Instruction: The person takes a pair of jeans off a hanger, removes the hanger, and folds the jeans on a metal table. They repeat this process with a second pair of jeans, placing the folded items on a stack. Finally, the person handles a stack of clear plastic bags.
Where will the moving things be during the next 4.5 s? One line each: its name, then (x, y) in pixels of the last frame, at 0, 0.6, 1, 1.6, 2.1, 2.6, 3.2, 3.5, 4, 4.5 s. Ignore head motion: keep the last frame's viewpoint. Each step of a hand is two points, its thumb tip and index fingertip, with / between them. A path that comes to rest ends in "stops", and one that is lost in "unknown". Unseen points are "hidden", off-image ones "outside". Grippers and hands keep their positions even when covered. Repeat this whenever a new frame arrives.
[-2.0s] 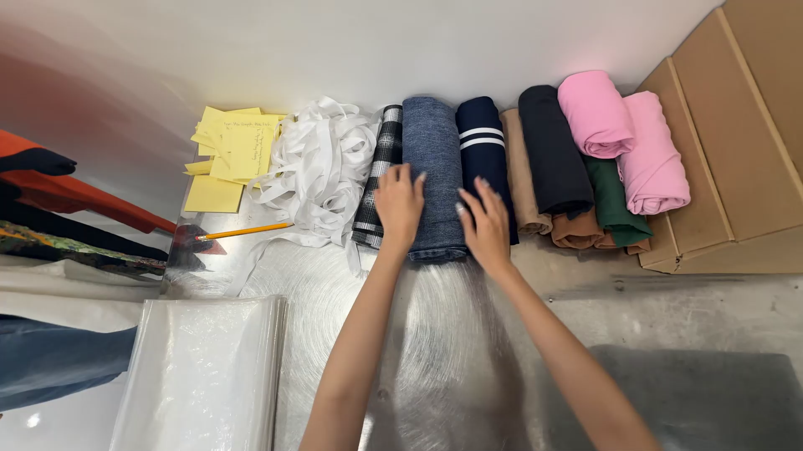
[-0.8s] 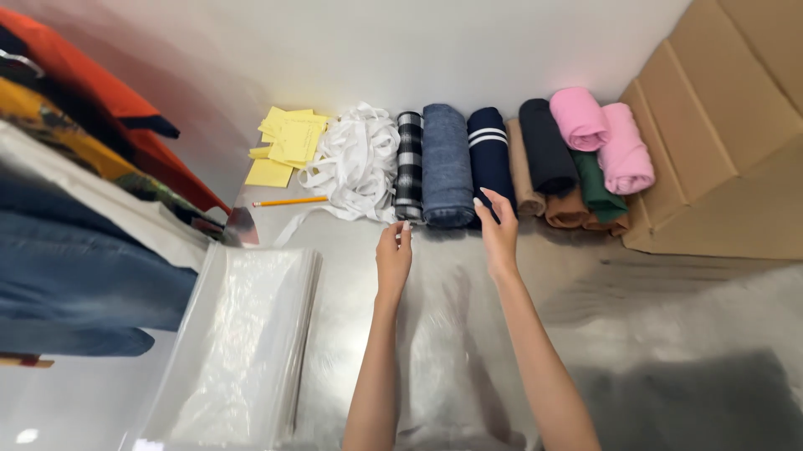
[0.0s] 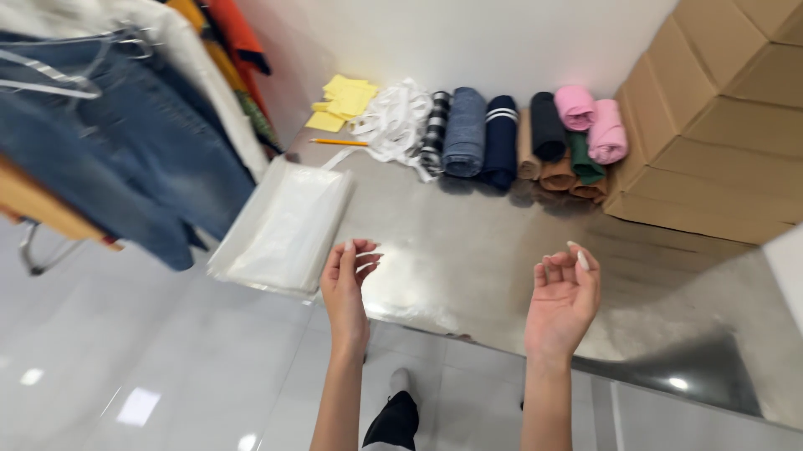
silver wire hanger: (45, 73) (45, 73) (45, 73) (45, 73) (31, 82) outside outside outside outside outside
left hand: (349, 244)/(366, 244) (179, 268)/(200, 265) (40, 244)/(67, 242) (79, 145)/(100, 146) (88, 124)/(111, 116) outside/(31, 164) outside/(13, 206) (24, 202)/(46, 193) (75, 193)/(96, 187) (105, 105)/(122, 103)
right hand: (582, 264)/(577, 250) (292, 249)/(287, 244) (118, 226)/(123, 224) (126, 112)/(134, 102) (81, 116)/(66, 74) outside outside outside (207, 148)/(186, 149) (188, 79)/(192, 78)

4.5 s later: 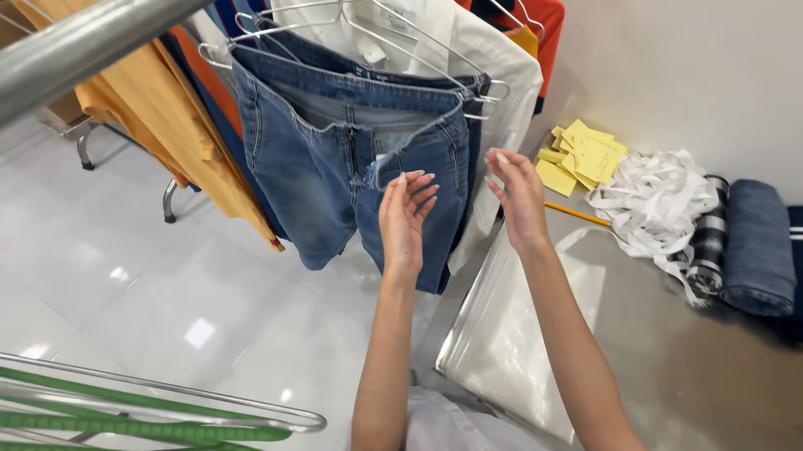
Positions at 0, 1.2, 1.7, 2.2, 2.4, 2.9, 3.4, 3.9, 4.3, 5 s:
light blue jeans: (351, 173) (357, 180) (365, 176) (365, 173) (360, 177) (361, 164) (357, 161) (364, 200) (375, 273) (365, 388)
silver wire hanger: (358, 56) (360, 73) (365, 69) (368, 69) (366, 69) (362, 62) (360, 61) (440, 33) (440, 33) hidden
left hand: (402, 178)/(418, 176) (461, 154)/(437, 158) (458, 170)/(448, 165) (456, 168)/(448, 168) (451, 168)/(444, 171) (440, 167)/(438, 169) (435, 165)/(439, 165) (415, 172)/(417, 174) (392, 208)/(386, 209) (469, 441)/(460, 434)
right hand: (500, 159)/(497, 152) (473, 154)/(458, 148) (459, 156)/(470, 155) (458, 162)/(466, 158) (457, 168)/(464, 157) (449, 160)/(459, 162) (451, 154)/(453, 164) (420, 177)/(433, 151) (380, 224)/(389, 223) (444, 415)/(450, 409)

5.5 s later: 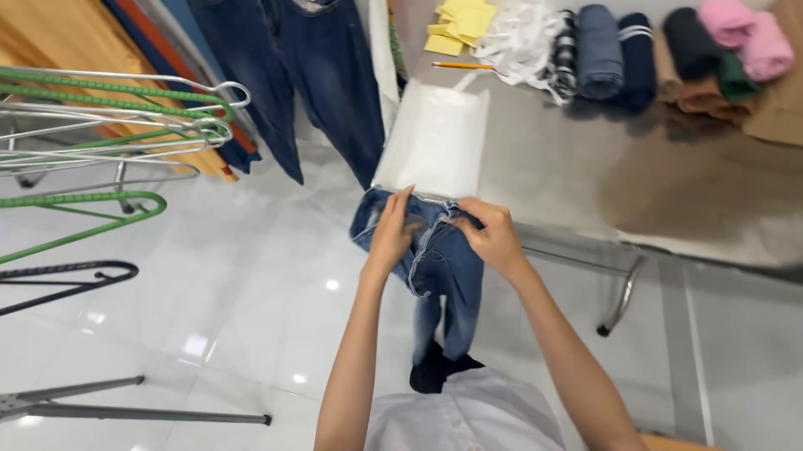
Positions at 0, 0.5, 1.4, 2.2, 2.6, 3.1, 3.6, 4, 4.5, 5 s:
light blue jeans: (433, 257) (531, 366) (680, 438) (660, 346) (654, 213) (636, 177) (613, 182) (606, 198) (606, 199) (615, 194)
left hand: (419, 224)/(412, 184) (443, 289)/(440, 276) (614, 345)/(594, 318) (627, 263)/(615, 261) (606, 152)/(608, 139) (590, 111)/(589, 102) (610, 118)/(600, 106) (604, 161)/(592, 156) (609, 159)/(613, 152) (569, 138)/(539, 127)
right hand: (450, 217)/(452, 210) (648, 348)/(650, 348) outside outside (768, 175)/(791, 176) (715, 134)/(732, 134) (653, 138)/(662, 122) (616, 163)/(614, 152) (626, 150)/(629, 144) (665, 147)/(704, 139)

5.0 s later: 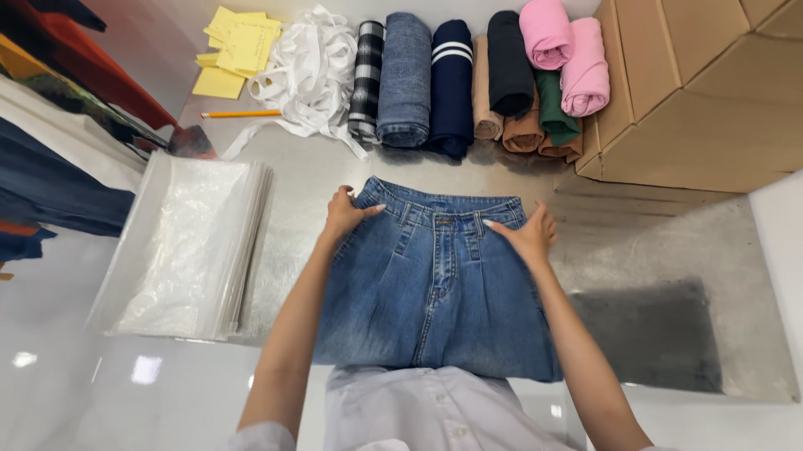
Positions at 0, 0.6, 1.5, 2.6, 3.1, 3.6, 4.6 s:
light blue jeans: (437, 282) (432, 350) outside (430, 268) (422, 279) stops
left hand: (383, 209)/(352, 190) (403, 290)/(366, 261) outside (401, 162)/(413, 151) (391, 203)/(412, 189) (378, 209)/(412, 195) (405, 201)/(405, 198)
right hand: (486, 222)/(537, 200) (518, 305)/(522, 302) outside (478, 154)/(468, 144) (480, 213)/(443, 197) (437, 215)/(437, 182) (457, 215)/(446, 196)

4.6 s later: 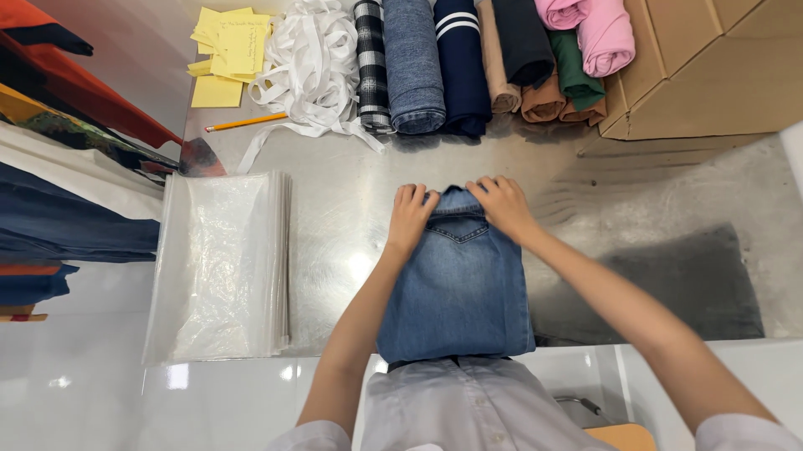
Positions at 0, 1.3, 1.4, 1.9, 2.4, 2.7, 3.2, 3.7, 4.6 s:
light blue jeans: (454, 276) (452, 292) (456, 293) (457, 296) (447, 278) (450, 276) (451, 256) (449, 263) (457, 290)
left hand: (429, 198)/(430, 196) (429, 252)/(433, 209) (429, 256)/(431, 212) (434, 269)/(426, 221) (414, 217)/(421, 177) (409, 203)/(416, 189) (411, 199)/(411, 163) (418, 212)/(416, 179) (453, 273)/(434, 238)
right hand: (483, 204)/(470, 186) (474, 260)/(457, 211) (475, 263)/(459, 214) (489, 275)/(471, 219) (473, 222)/(468, 177) (477, 224)/(493, 177) (495, 214)/(505, 216) (490, 223)/(504, 189) (462, 193)/(459, 171)

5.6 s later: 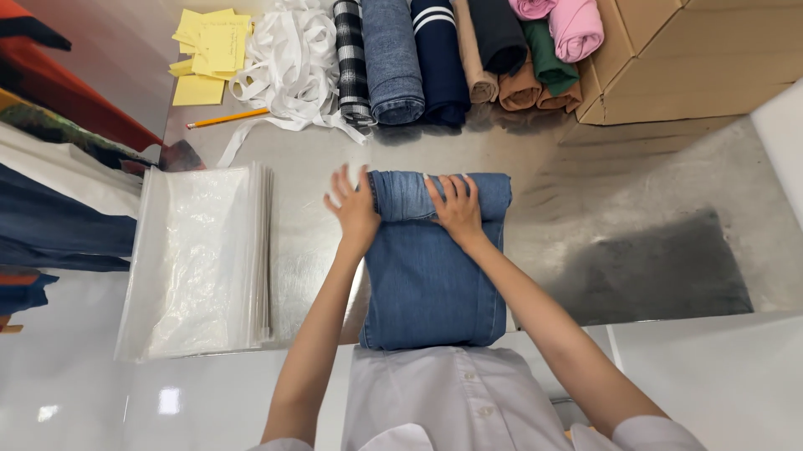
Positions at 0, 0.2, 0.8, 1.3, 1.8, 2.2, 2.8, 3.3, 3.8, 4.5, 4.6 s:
light blue jeans: (435, 257) (432, 255) (438, 255) (433, 256) (437, 257) (440, 262) (437, 259) (440, 275) (439, 281) (440, 273) (439, 269)
left hand: (366, 222)/(364, 169) (393, 180)/(403, 159) (398, 194)/(413, 163) (421, 228)/(404, 199) (423, 235)/(406, 206) (423, 237)/(408, 207) (372, 314)/(367, 314) (385, 327)/(363, 327) (385, 315)/(390, 327) (379, 329)/(377, 337) (378, 329)/(376, 338)
right hand: (433, 216)/(425, 177) (433, 212)/(425, 167) (458, 205)/(453, 165) (456, 216)/(442, 185) (478, 240)/(502, 237) (487, 243)/(506, 245) (492, 305)/(498, 311) (489, 318)/(490, 318) (483, 322)/(480, 321) (496, 319)/(495, 327) (495, 316)/(495, 328)

